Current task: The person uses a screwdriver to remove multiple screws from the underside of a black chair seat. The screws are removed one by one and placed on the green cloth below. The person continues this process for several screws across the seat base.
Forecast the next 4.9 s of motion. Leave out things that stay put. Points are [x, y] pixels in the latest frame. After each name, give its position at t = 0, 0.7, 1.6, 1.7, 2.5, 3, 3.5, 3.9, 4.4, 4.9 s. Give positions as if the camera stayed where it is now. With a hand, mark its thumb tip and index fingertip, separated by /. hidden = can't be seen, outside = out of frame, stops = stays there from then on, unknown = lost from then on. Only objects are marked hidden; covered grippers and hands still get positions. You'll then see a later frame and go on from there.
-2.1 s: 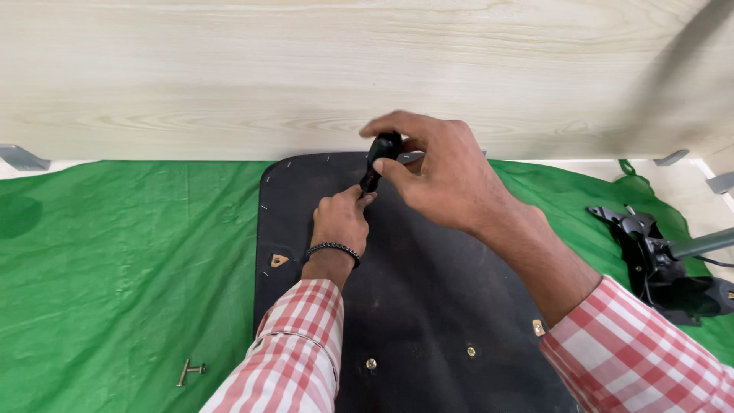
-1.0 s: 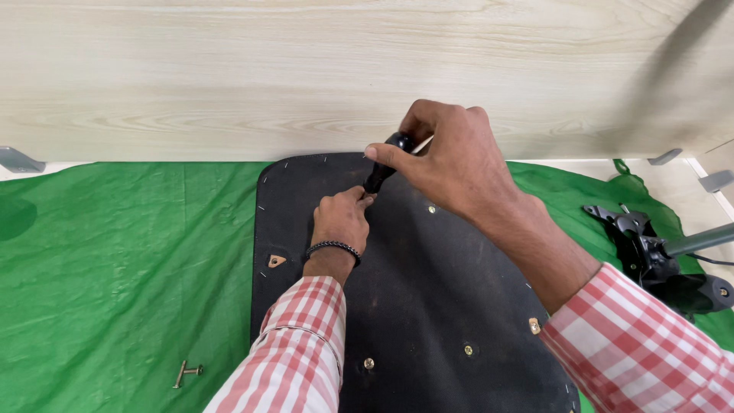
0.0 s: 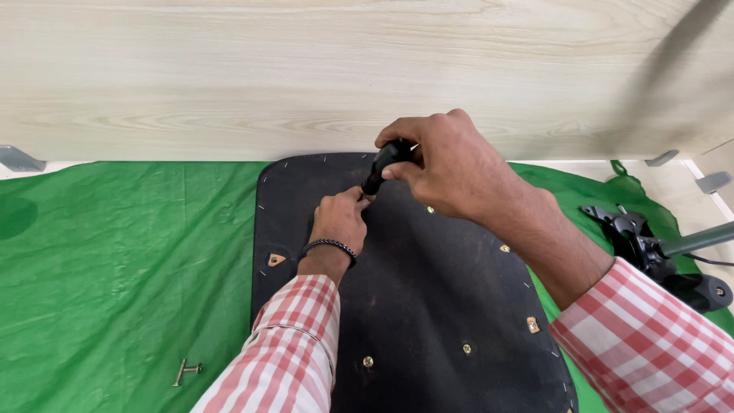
black-handled screwdriver: [378, 171] [380, 170] [374, 170] [376, 173] [387, 193] [377, 194] [366, 192] [367, 204] [363, 201] [352, 206]
left hand: [365, 199]/[370, 199] [367, 194]/[368, 197] [368, 193]/[364, 200] [369, 196]/[364, 202] [365, 207]/[359, 204] [350, 211]/[350, 208] stops
right hand: [385, 174]/[384, 148] [384, 163]/[396, 151] [372, 159]/[399, 149] [374, 161]/[406, 152] [390, 199]/[399, 186] [389, 201]/[387, 188] [375, 183]/[385, 188] [398, 201]/[392, 199] [381, 200]/[393, 202] [378, 194]/[396, 192]

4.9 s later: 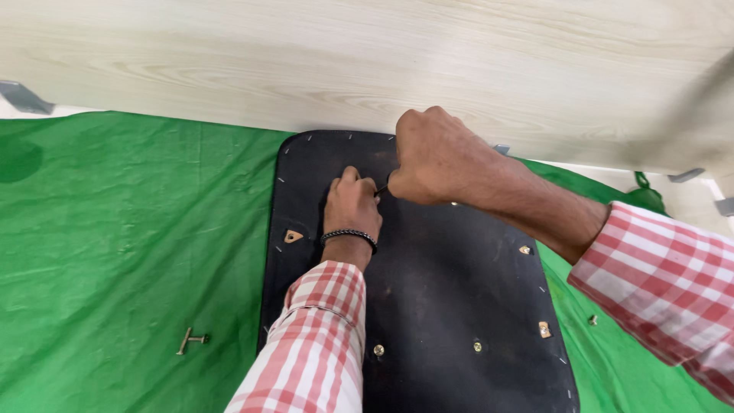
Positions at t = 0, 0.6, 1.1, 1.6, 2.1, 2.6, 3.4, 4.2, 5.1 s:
black-handled screwdriver: [389, 186] [401, 183] [400, 174] [407, 182] [404, 187] [405, 181] [449, 244] [570, 297] [569, 289]
left hand: [374, 198]/[372, 196] [379, 200]/[369, 196] [375, 198]/[366, 196] [376, 197]/[371, 197] [383, 198]/[369, 194] [379, 196]/[369, 191] [384, 223]/[367, 186] [482, 318]/[463, 258] [475, 332]/[473, 285]
right hand: [416, 176]/[435, 176] [412, 182]/[435, 181] [416, 170]/[422, 173] [442, 184]/[433, 179] [419, 188]/[440, 190] [422, 184]/[436, 182] [462, 262]/[462, 249] [557, 304]/[578, 301] [560, 301]/[569, 294]

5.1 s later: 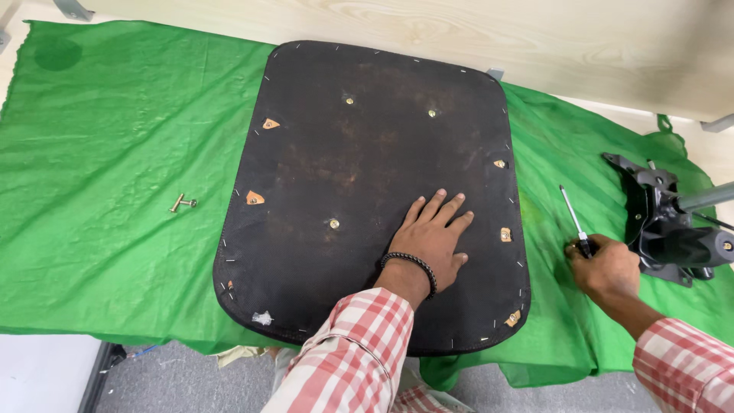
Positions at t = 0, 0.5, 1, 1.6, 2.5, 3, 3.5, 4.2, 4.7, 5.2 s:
black-handled screwdriver: [583, 240] [542, 225] [401, 196] [352, 144] [333, 126] [334, 125] [330, 134] [349, 131] [336, 127] [303, 93]
short metal screw: hidden [516, 227] [347, 195] [286, 131] [270, 116] hidden hidden hidden [275, 117] [277, 121]
left hand: [463, 258]/[469, 214] [439, 242]/[441, 229] [370, 210]/[383, 195] [319, 156]/[322, 146] [298, 139]/[301, 134] [303, 130]/[304, 133] [310, 132]/[303, 137] [309, 130]/[303, 118] [311, 140]/[309, 132] [309, 143]/[313, 135]
right hand: [570, 250]/[582, 245] [522, 231]/[529, 229] [379, 206]/[376, 204] [326, 152]/[327, 156] [310, 139]/[310, 141] [312, 132]/[316, 143] [316, 131]/[313, 146] [355, 149]/[368, 129] [353, 144]/[352, 122] [303, 101]/[311, 58]

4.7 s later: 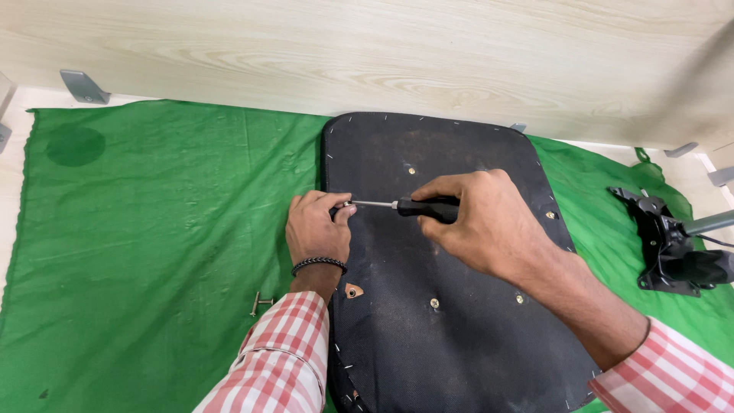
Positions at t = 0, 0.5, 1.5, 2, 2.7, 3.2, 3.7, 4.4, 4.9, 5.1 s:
black-handled screwdriver: [406, 206] [390, 186] [376, 178] [371, 177] [360, 177] [374, 181] [379, 182] [371, 183] stops
left hand: [352, 207]/[348, 199] [348, 210]/[351, 201] [354, 206]/[350, 201] [359, 204]/[353, 199] [343, 218]/[352, 198] [358, 201]/[359, 198] [365, 201]/[358, 195] [365, 199]/[356, 209] [366, 205]/[358, 207] [362, 197]/[358, 201]
right hand: [429, 224]/[419, 200] [392, 194]/[395, 151] [366, 152]/[373, 109] [352, 158]/[380, 149] [370, 173]/[330, 129] [351, 163]/[360, 132] [368, 157]/[394, 139] [362, 169]/[387, 152] [369, 166]/[398, 148] [366, 165]/[401, 148]

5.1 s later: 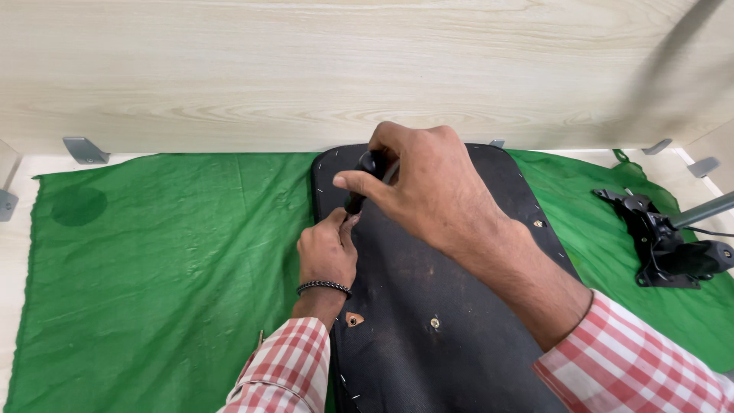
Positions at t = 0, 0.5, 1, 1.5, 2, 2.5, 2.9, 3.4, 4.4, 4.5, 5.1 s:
right hand: [348, 182]/[379, 164] [356, 175]/[391, 169] [356, 187]/[373, 170] [364, 188]/[357, 159] [372, 173]/[357, 138] [356, 190]/[378, 166] [361, 184]/[376, 164] [370, 188]/[345, 162] [357, 177]/[354, 141] [365, 185]/[345, 164] [369, 184]/[345, 163]

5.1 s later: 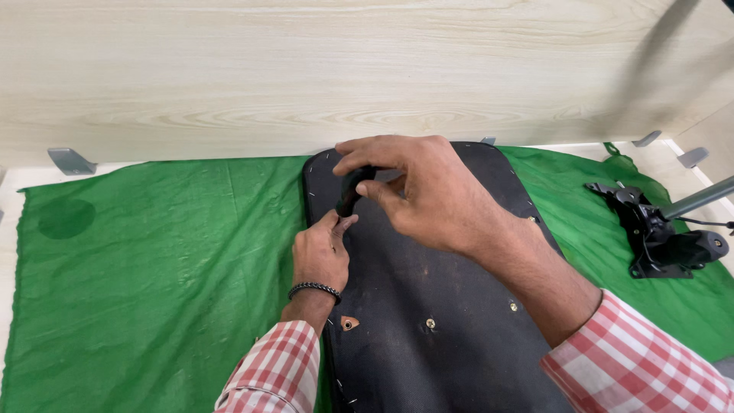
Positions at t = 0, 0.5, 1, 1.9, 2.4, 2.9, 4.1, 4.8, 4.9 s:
right hand: [359, 190]/[335, 169] [359, 179]/[345, 150] [355, 183]/[346, 153] [361, 190]/[360, 158] [352, 196]/[365, 165] [361, 190]/[362, 157] [354, 183]/[365, 161] [360, 191]/[354, 163] [354, 194]/[354, 164]

